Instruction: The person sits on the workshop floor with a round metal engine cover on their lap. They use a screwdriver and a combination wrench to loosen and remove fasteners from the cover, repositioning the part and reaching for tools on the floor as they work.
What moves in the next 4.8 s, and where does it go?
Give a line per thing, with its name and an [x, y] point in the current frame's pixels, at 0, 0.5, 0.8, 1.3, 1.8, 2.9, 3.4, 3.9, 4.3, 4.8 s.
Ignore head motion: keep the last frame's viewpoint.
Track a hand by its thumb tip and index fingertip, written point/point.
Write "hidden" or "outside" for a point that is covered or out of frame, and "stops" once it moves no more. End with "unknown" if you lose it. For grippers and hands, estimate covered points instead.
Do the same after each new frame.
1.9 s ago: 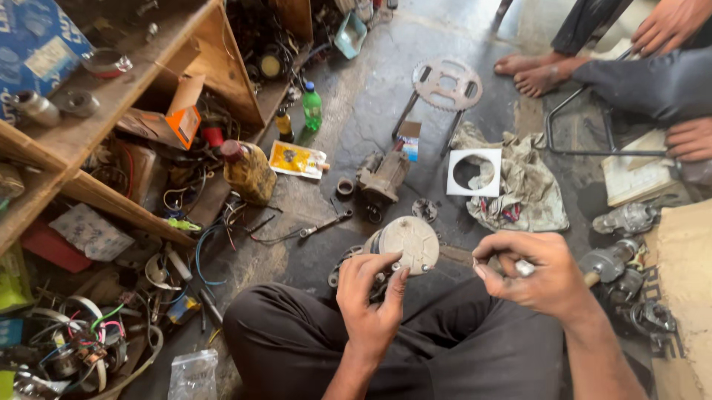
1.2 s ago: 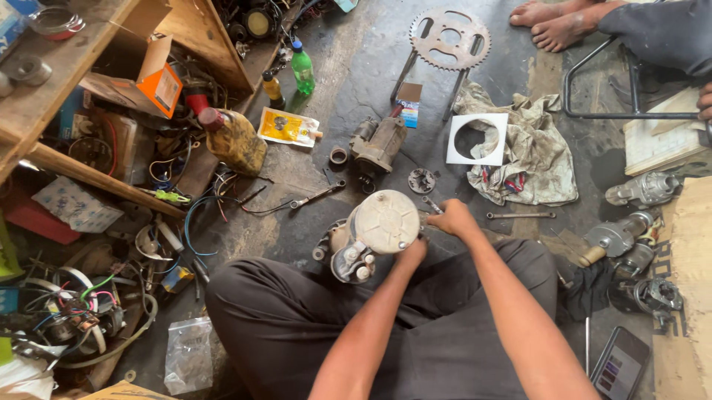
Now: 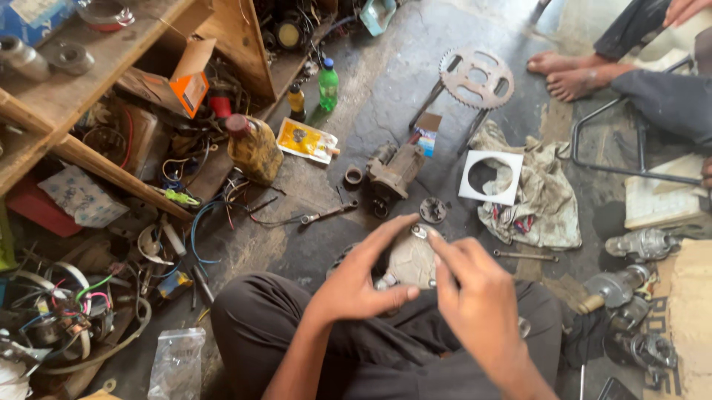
long silver combination wrench: [522, 327] [519, 316] [519, 312] hidden hidden [458, 240] [477, 252] [476, 231] [424, 181] [423, 204]
left hand: [413, 294]/[410, 218] [404, 319]/[407, 228] [400, 303]/[404, 222] [400, 311]/[411, 231] [399, 289]/[399, 218] [396, 284]/[397, 225] [384, 319]/[417, 244] [385, 323]/[419, 261] [384, 324]/[419, 262] [389, 316]/[409, 250]
right hand: [440, 263]/[432, 236] [437, 264]/[432, 231] [436, 241]/[446, 241] [460, 250]/[471, 267] [459, 247]/[468, 264] [474, 251]/[474, 231] [565, 237]/[541, 256] [536, 180]/[548, 206] [388, 102]/[399, 112] [399, 101]/[394, 107]

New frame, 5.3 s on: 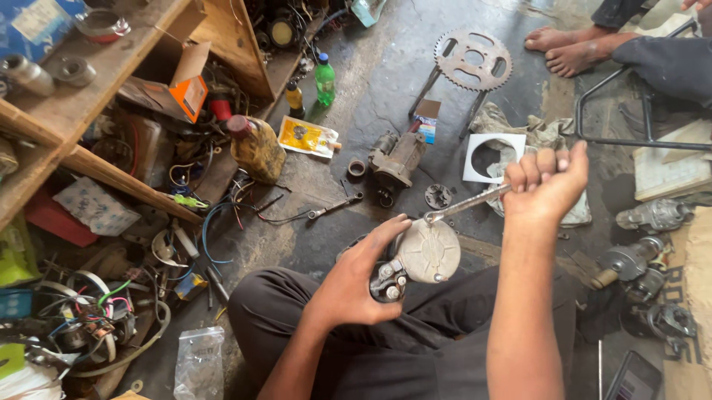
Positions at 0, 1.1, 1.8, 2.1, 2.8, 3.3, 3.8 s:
starter motor with round metal cover: [421, 256] [426, 250] [432, 226] [432, 247] [417, 240] stops
long silver combination wrench: [481, 199] [440, 176] [424, 305] [498, 246] [464, 244] [465, 249] [467, 252]
left hand: [398, 298]/[407, 220] [433, 287]/[429, 218] [419, 254]/[430, 219] [423, 231]/[425, 202] [426, 226]/[405, 209] [429, 226]/[419, 198] [424, 224]/[400, 215]
right hand: [588, 143]/[563, 166] [466, 98]/[450, 111] [394, 321]/[405, 299] [472, 233]/[468, 215] [442, 227]/[430, 211] [444, 226]/[434, 212] [449, 228]/[438, 215]

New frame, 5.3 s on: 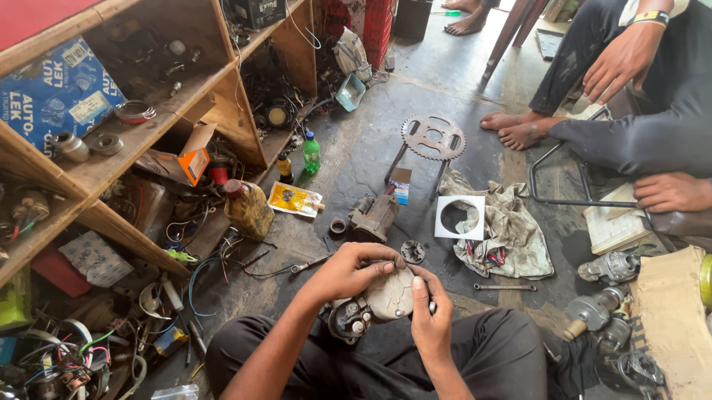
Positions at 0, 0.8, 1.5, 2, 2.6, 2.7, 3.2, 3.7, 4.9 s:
starter motor with round metal cover: [383, 297] [398, 293] [397, 296] [401, 292] [403, 293] [403, 293] [394, 308] [399, 284] [401, 296]
long silver combination wrench: [432, 307] [451, 290] [440, 261] [447, 262] [382, 227] [362, 212] [300, 227] [369, 257] [411, 318]
left hand: [392, 270]/[399, 262] [390, 271]/[386, 255] [400, 276]/[397, 251] [396, 267]/[396, 257] [397, 270]/[380, 251] [397, 267]/[385, 251] [383, 278]/[376, 249] [391, 304]/[375, 297] [394, 295]/[390, 258]
right hand: [418, 280]/[410, 270] [437, 269]/[422, 271] [519, 241]/[497, 257] [482, 264]/[471, 254] [355, 184]/[355, 189] [324, 203]/[340, 194] [288, 259]/[318, 240] [273, 239]/[286, 233] [407, 360]/[414, 358]

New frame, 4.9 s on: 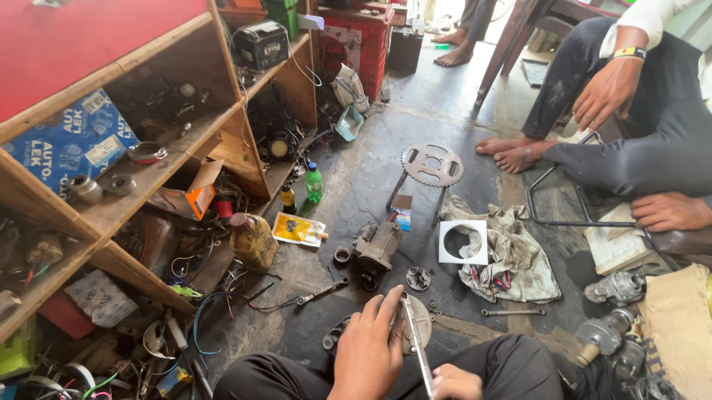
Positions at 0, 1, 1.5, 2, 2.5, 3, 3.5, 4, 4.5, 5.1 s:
starter motor with round metal cover: [409, 328] [410, 321] [410, 321] [403, 303] [408, 321] stops
long silver combination wrench: [421, 350] [422, 262] [387, 259] [295, 305] [398, 330] [404, 326] [415, 362] [441, 336] [452, 320] [429, 259]
left hand: [402, 327]/[396, 288] [405, 319]/[390, 287] [403, 321]/[393, 294] [398, 327]/[383, 297] [394, 330]/[395, 281] [395, 332]/[402, 284] stops
right hand: [418, 395]/[426, 393] [418, 203]/[433, 216] [333, 208]/[354, 202] [280, 328]/[293, 305] [344, 393]/[375, 394] outside/[398, 394] [402, 383]/[425, 353] [469, 353]/[451, 325] [475, 319]/[455, 310] [447, 193]/[438, 214]

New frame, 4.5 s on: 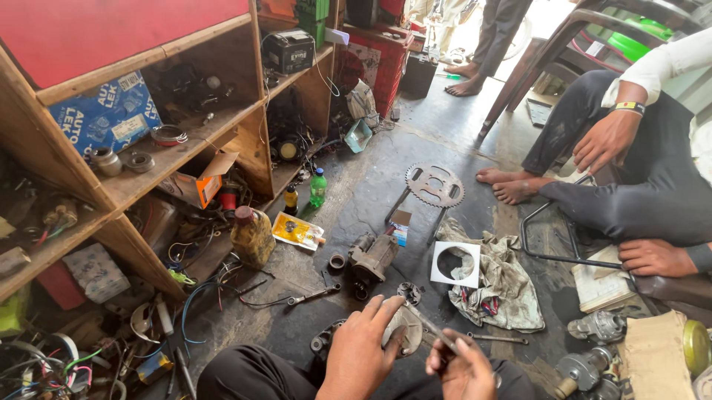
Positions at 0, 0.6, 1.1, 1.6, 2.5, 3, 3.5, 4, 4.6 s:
long silver combination wrench: [442, 338] [426, 275] [388, 276] [370, 303] [394, 332] [398, 335] [394, 337] [432, 339] [458, 316]
left hand: [402, 333]/[398, 297] [401, 334]/[399, 298] [399, 335]/[398, 297] [397, 349]/[395, 304] [391, 344]/[398, 311] [394, 345]/[397, 314] [392, 341]/[400, 297] [397, 335]/[402, 296] [401, 334]/[402, 299]
right hand: [464, 340]/[445, 328] [450, 214]/[439, 233] [352, 210]/[367, 206] [286, 345]/[306, 304] [357, 388]/[380, 388] outside/[397, 398] [381, 390]/[387, 388] [519, 383]/[479, 389] [524, 334]/[497, 318]

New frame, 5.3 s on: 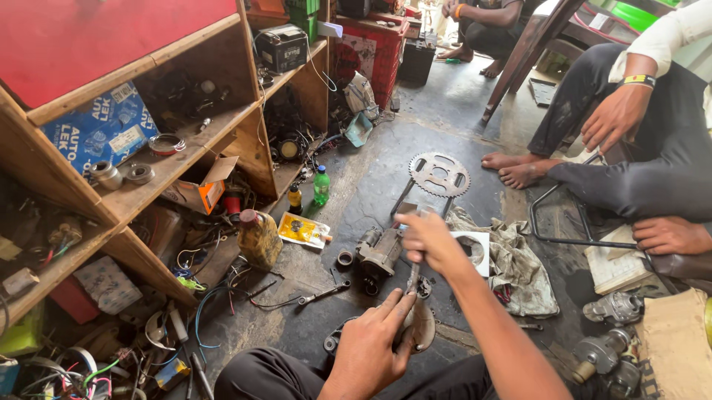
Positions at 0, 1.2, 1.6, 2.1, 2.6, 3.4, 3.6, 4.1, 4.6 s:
starter motor with round metal cover: [416, 327] [416, 323] [410, 324] [407, 327] [402, 335] [389, 339] [389, 338] [394, 337] [394, 334]
long silver combination wrench: [415, 267] [399, 315] [418, 334] [445, 290] [435, 299] [434, 370] [434, 372] [438, 378] [451, 300]
left hand: [410, 337]/[409, 294] [395, 340]/[414, 321] [407, 345]/[407, 324] [408, 345]/[405, 329] [402, 317]/[410, 298] [388, 302]/[396, 295] [396, 310]/[399, 300] [400, 325]/[387, 295] [399, 322]/[414, 303]
right hand: [399, 218]/[408, 224] [349, 387]/[359, 373] [424, 390]/[426, 390] [498, 288]/[478, 289] [475, 277]/[467, 281] [419, 315]/[409, 307] [420, 314]/[409, 307] [421, 312]/[409, 309] [511, 273]/[495, 288]

